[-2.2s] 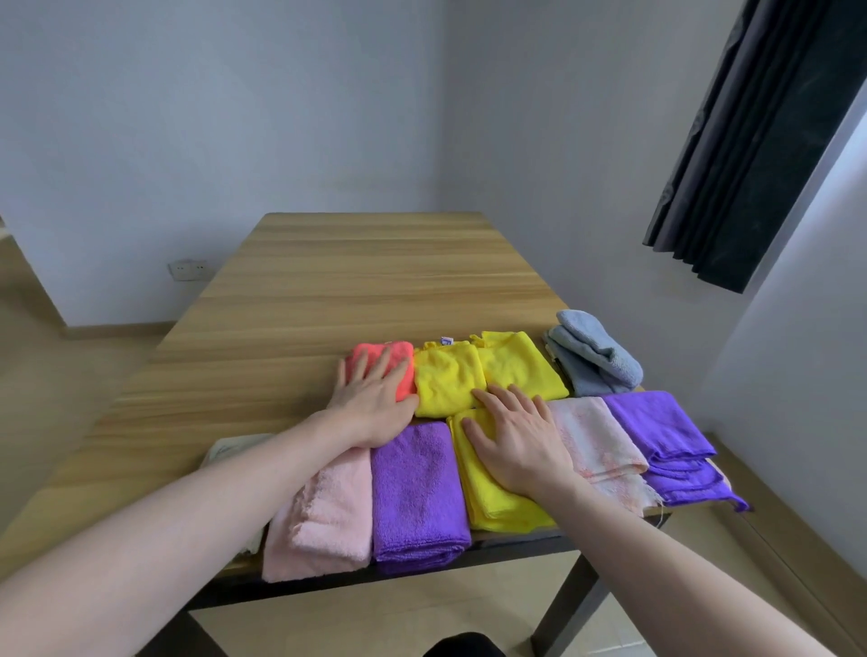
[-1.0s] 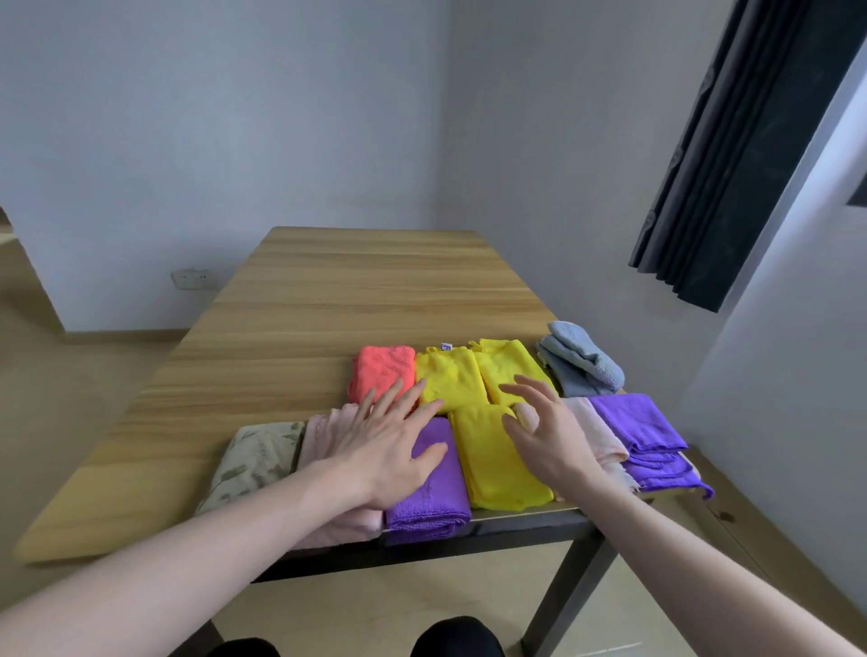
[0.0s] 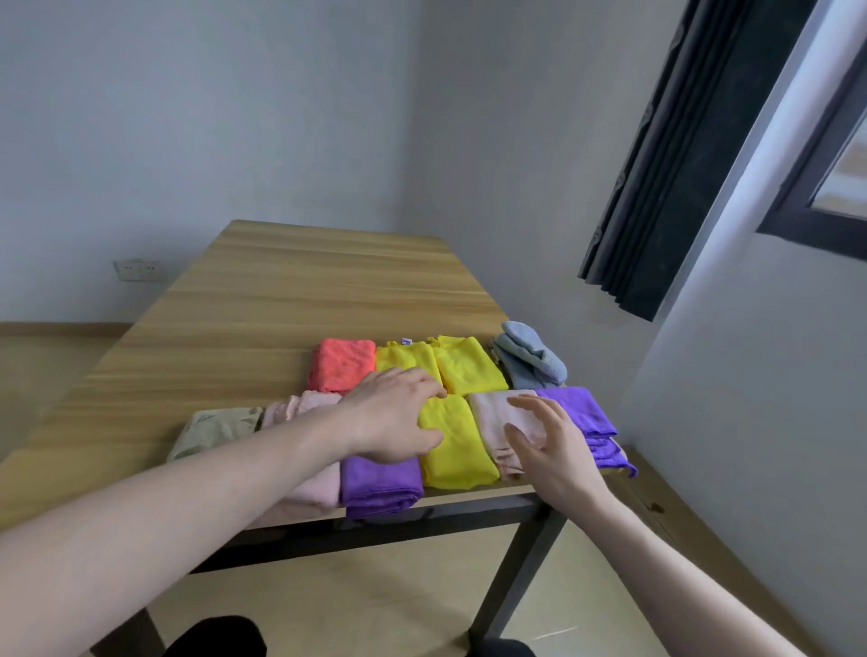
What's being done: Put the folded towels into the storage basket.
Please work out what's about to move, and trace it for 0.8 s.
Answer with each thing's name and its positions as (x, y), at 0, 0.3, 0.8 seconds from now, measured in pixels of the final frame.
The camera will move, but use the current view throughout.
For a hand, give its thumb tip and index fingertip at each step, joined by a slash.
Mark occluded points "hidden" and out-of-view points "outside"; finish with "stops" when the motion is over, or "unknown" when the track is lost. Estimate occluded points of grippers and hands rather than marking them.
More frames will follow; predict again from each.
pale pink patterned towel: (499, 425) (499, 425) (533, 401)
left hand: (441, 433)/(445, 390) (498, 403)/(500, 380) (504, 410)/(494, 406)
right hand: (504, 425)/(502, 400) (587, 407)/(589, 386) (573, 415)/(572, 399)

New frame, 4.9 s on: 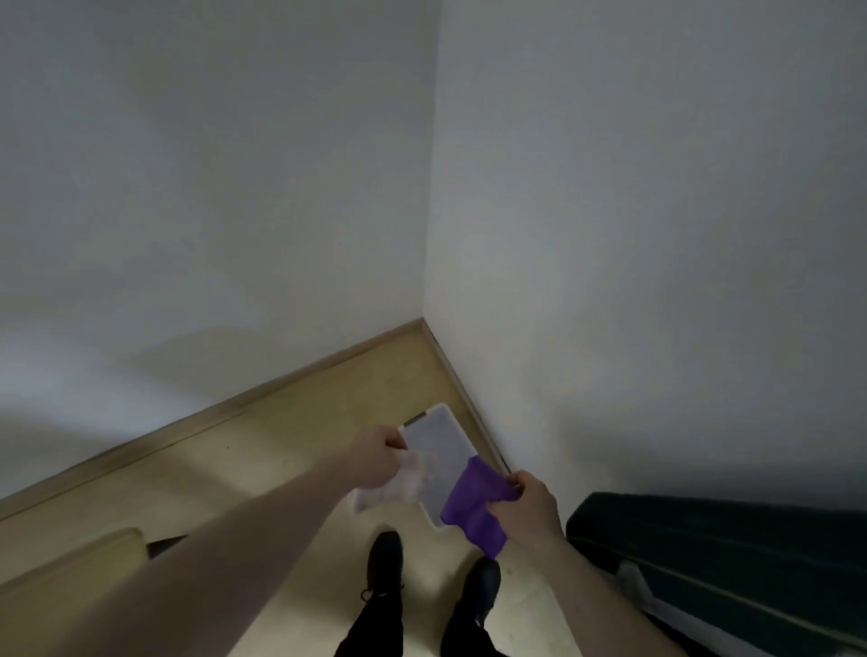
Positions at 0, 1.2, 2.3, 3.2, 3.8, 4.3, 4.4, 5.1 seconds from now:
pale pink patterned towel: (396, 481) (433, 468) (443, 447) (435, 452) stops
purple towel: (477, 504) (447, 495) (451, 483) stops
left hand: (392, 458)/(407, 455) (440, 448)/(438, 447) (432, 464)/(443, 445) (326, 581)/(348, 500) outside unknown
right hand: (491, 502)/(496, 490) (461, 492)/(459, 481) (453, 495)/(453, 474) (427, 558)/(415, 497) outside outside unknown

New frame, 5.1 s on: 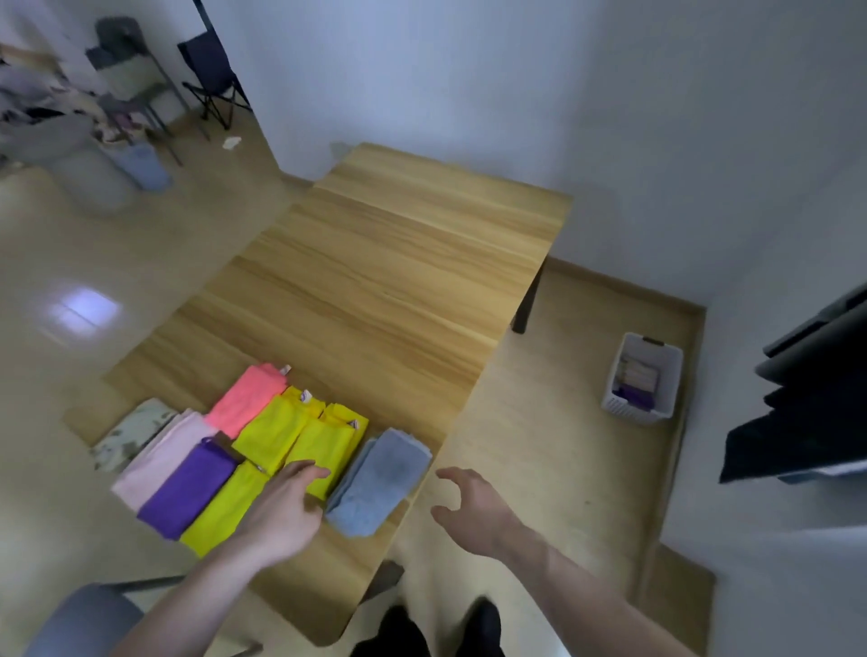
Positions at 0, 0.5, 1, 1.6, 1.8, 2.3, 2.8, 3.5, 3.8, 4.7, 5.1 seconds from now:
yellow towel with white tag: (276, 428) (276, 428) (276, 428) (281, 437) (279, 434) (257, 408) (368, 426) (557, 404) (578, 318) (670, 239) (714, 221)
yellow towel: (327, 444) (327, 444) (327, 444) (319, 454) (319, 454) (309, 434) (446, 476) (650, 462) (656, 364) (723, 296) (745, 293)
left hand: (314, 509)/(327, 471) (288, 487)/(307, 455) (258, 437)/(284, 407) (277, 423)/(303, 391) (280, 415)/(294, 400) (252, 404)/(246, 392) (365, 420)/(369, 407) (560, 385)/(571, 379) (579, 309)/(578, 301) (660, 234)/(656, 228) (714, 215)/(710, 218)
right hand: (435, 505)/(439, 466) (392, 501)/(408, 464) (329, 461)/(356, 430) (327, 453)/(359, 411) (335, 448)/(349, 427) (317, 435)/(323, 427) (459, 481)/(467, 483) (667, 462)/(682, 460) (671, 366)/(685, 365) (733, 298)/(738, 293) (757, 292)/(767, 298)

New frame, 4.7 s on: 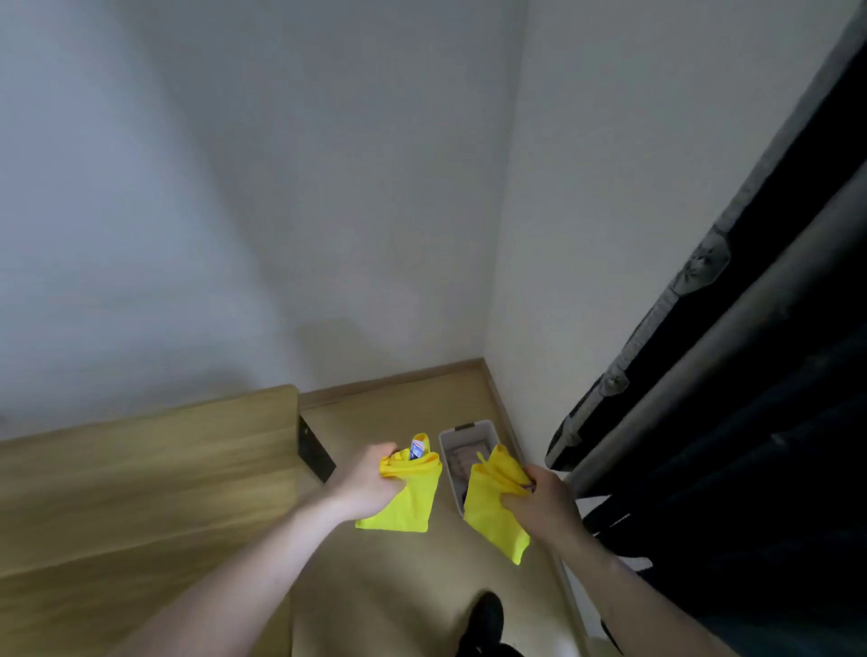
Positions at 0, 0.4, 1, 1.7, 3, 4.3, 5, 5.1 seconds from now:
yellow towel with white tag: (406, 490) (436, 423) (465, 396) (480, 445) (473, 450) stops
yellow towel: (496, 504) (511, 456) (505, 431) (490, 474) (486, 483) stops
left hand: (393, 485)/(385, 483) (435, 410)/(433, 414) (461, 384)/(463, 386) (470, 432)/(476, 436) (461, 468)/(471, 461) (384, 459)/(390, 426) outside outside
right hand: (506, 506)/(506, 496) (519, 456)/(529, 455) (514, 434)/(517, 436) (498, 474)/(499, 480) (479, 495)/(487, 482) (428, 445)/(427, 413) outside/(330, 626) outside

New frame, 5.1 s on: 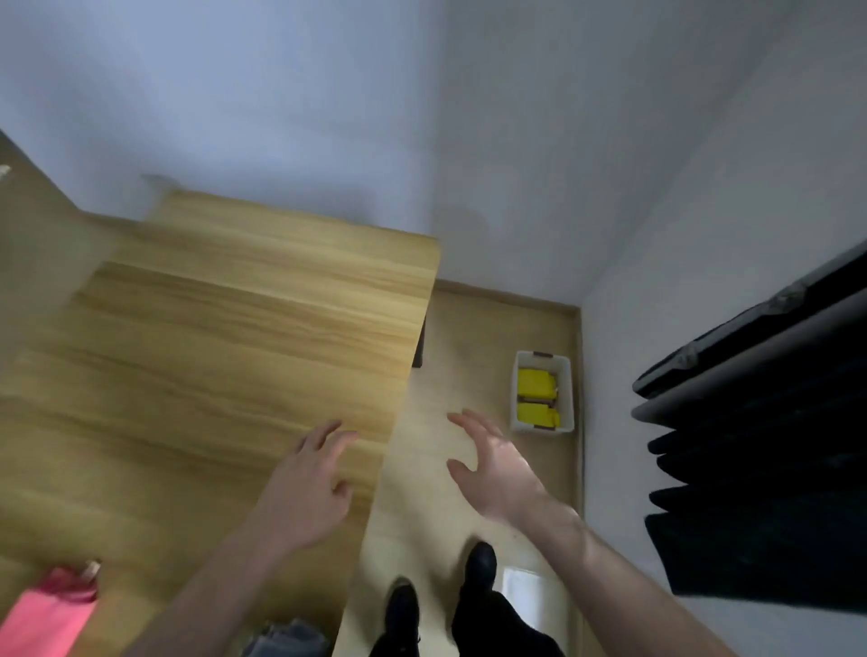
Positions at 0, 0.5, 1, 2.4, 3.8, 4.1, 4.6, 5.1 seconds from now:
purple towel: hidden outside outside outside outside outside outside (473, 487)
yellow towel: hidden outside outside outside outside outside outside (580, 540)
left hand: (346, 484)/(357, 434) outside outside outside outside outside outside (462, 469)/(479, 469)
right hand: (452, 461)/(450, 413) outside/(384, 617) outside outside outside outside outside (598, 535)/(585, 509)

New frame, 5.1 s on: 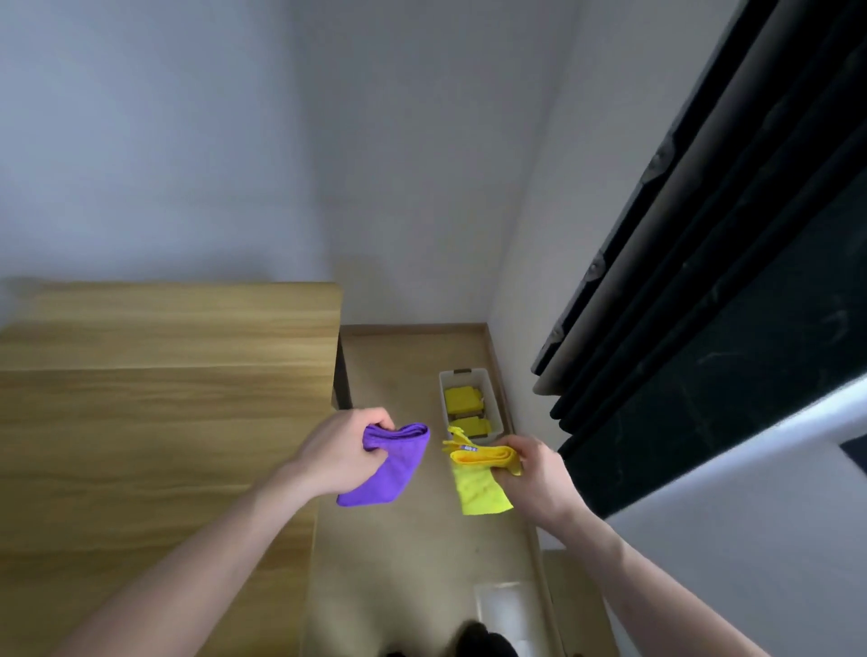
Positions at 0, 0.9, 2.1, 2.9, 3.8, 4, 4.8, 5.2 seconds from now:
purple towel: (387, 465) (458, 317) (470, 335) (466, 384) stops
yellow towel: (481, 478) (517, 347) (488, 359) (471, 397) (473, 417) stops
left hand: (374, 449)/(388, 445) (452, 305)/(461, 305) (464, 328)/(472, 330) (469, 376)/(471, 379) (453, 402)/(466, 398) (455, 399)/(464, 395) (446, 333)/(459, 333) (434, 301)/(446, 295)
right hand: (497, 472)/(481, 454) (527, 341)/(526, 335) (498, 363)/(498, 358) (479, 402)/(481, 397) (464, 426)/(467, 416) (462, 428)/(466, 421) (480, 353)/(486, 348) (474, 323)/(479, 313)

